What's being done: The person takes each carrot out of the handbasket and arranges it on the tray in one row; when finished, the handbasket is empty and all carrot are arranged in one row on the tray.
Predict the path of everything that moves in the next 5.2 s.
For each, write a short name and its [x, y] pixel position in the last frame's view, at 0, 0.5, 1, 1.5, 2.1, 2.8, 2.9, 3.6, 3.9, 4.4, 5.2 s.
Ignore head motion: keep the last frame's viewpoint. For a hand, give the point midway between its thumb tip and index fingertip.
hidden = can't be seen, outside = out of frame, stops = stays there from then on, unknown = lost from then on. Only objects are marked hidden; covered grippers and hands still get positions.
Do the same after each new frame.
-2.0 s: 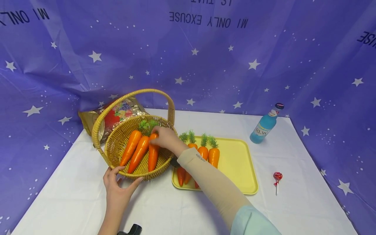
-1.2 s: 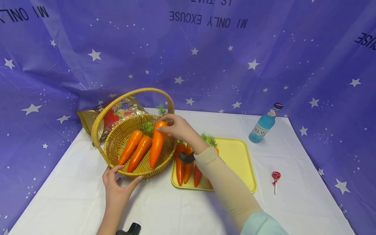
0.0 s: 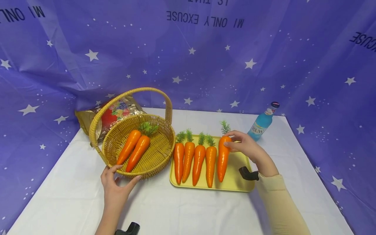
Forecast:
orange toy carrot: [223, 157] [222, 165] [219, 166] [216, 161] stops
right hand: [223, 141] [221, 150] [218, 151] [218, 140] [187, 135] [145, 134] [143, 134] [142, 139] [142, 141] [139, 140] [140, 138]

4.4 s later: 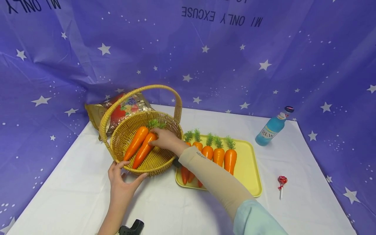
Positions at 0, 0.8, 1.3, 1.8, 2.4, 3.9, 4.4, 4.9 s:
orange toy carrot: [145, 149] [146, 150] [149, 148] [158, 144] [191, 151] [242, 170] [241, 170] [241, 164]
right hand: [147, 137] [149, 135] [150, 131] [161, 126] [195, 132] [241, 154] [241, 153] [244, 148]

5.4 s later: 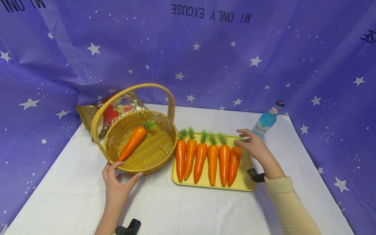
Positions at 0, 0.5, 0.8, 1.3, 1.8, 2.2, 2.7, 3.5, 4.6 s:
right hand: [236, 136] [205, 127] [186, 127] [156, 126] [139, 126] [138, 125] [136, 126] [134, 131] [134, 133]

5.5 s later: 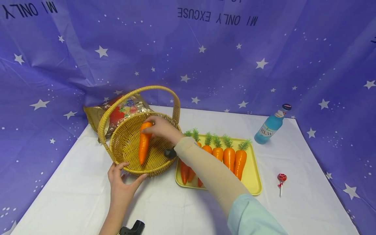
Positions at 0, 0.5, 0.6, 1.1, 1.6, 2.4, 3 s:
orange toy carrot: [145, 142] [154, 140] [155, 141] [175, 145] [211, 150] [254, 166] [251, 170]
right hand: [141, 128] [151, 124] [153, 124] [173, 128] [211, 133] [255, 149] [250, 153]

